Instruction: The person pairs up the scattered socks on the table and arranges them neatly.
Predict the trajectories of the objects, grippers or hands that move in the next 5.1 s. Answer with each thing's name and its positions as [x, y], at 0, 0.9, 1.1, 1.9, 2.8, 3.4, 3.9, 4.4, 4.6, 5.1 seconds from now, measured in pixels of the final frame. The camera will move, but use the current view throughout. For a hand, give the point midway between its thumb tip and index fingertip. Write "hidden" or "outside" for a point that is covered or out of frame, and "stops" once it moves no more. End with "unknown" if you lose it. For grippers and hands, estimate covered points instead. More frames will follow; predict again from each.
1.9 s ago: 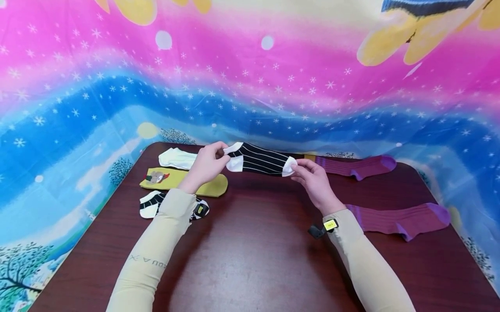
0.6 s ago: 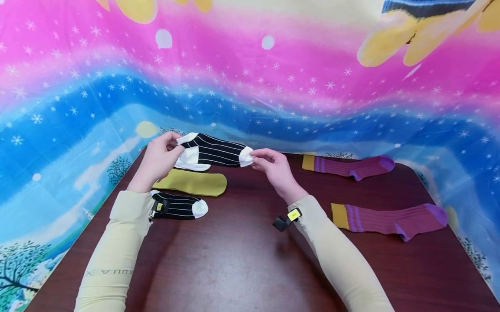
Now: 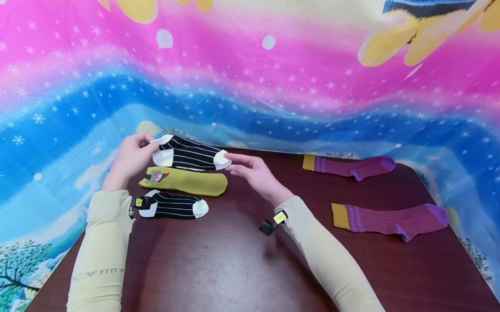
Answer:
black pinstriped ankle sock: [191, 154] [180, 195] [176, 199] [172, 202] stops
left hand: [159, 146] [148, 191] [145, 197] [145, 199] [149, 171] [173, 148] [195, 147] [218, 153] [226, 154] unknown
right hand: [229, 161] [211, 198] [208, 203] [202, 209] [211, 191] [236, 162] [248, 159] unknown

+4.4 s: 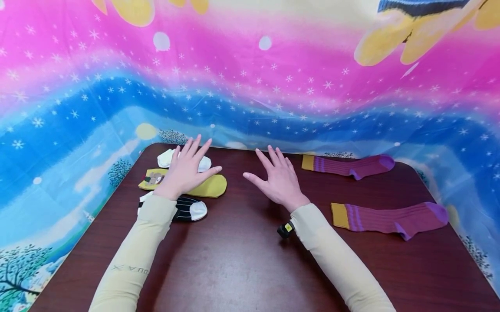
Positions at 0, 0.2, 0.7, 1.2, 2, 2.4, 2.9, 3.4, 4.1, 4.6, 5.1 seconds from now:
purple sock with mustard cuff: [392, 220] [392, 220] [392, 220] [392, 220] [392, 220] [392, 220] [392, 220] [392, 220] [392, 220] [381, 217] [380, 217]

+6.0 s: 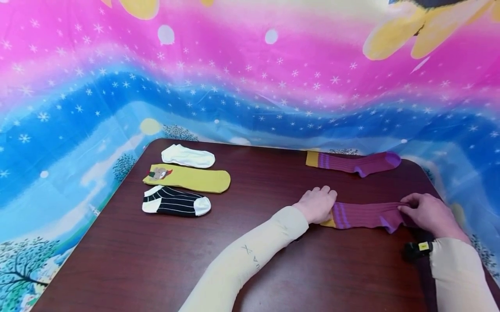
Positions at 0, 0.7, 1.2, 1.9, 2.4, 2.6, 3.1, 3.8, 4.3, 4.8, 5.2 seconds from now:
purple sock with mustard cuff: [379, 215] [376, 214] [377, 213] [361, 205] [348, 194] [341, 191] [325, 183] [306, 177] [289, 174] [272, 170] [260, 170]
left hand: [335, 208] [333, 211] [331, 217] [316, 188] [306, 175] [301, 172] [283, 165] [262, 158] [243, 155] [222, 150] [204, 150]
right hand: [406, 207] [406, 209] [412, 211] [403, 205] [389, 192] [380, 187] [366, 179] [348, 173] [332, 168] [315, 162] [303, 161]

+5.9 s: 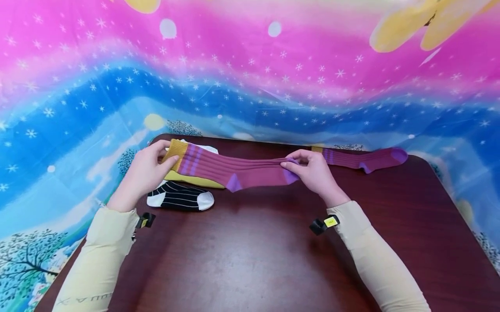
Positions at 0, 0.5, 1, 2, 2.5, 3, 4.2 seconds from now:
purple sock with mustard cuff: [236, 172] [214, 175] [195, 193] [183, 230] stops
left hand: [178, 150] [153, 150] [143, 170] [131, 216] [129, 217] unknown
right hand: [286, 163] [267, 170] [250, 190] [236, 225] [237, 227] [239, 220] [282, 153]

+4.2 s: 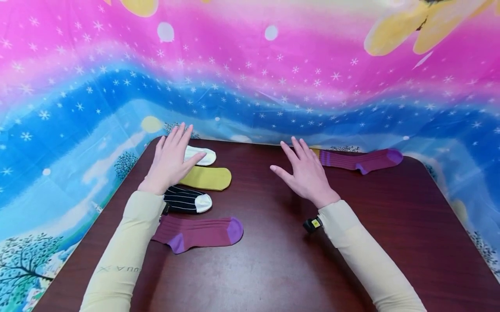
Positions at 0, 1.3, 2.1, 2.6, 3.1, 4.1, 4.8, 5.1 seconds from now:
purple sock with mustard cuff: [356, 160] [356, 160] [356, 160] [356, 160] [356, 160] [339, 169] [329, 181] [328, 183]
left hand: [199, 138] [267, 159] [287, 158] [305, 161] [318, 166] [311, 167] [300, 176] [301, 175]
right hand: [279, 155] [308, 160] [341, 157] [373, 152] [376, 165] [361, 179] [353, 191] [352, 189]

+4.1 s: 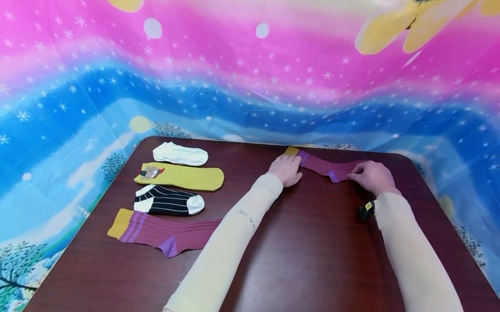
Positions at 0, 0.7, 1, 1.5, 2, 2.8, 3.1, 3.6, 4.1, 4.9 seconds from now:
purple sock with mustard cuff: [332, 169] [321, 182] [321, 184] [321, 183] [323, 182] [316, 179] [310, 178] [303, 171] [297, 168] [284, 168]
left hand: [304, 166] [293, 175] [294, 174] [293, 174] [290, 174] [278, 162] [272, 159] [259, 153] [250, 150] [238, 146]
right hand: [353, 177] [345, 189] [345, 187] [355, 172] [358, 177] [359, 168] [356, 167] [355, 167] [352, 167] [337, 163]

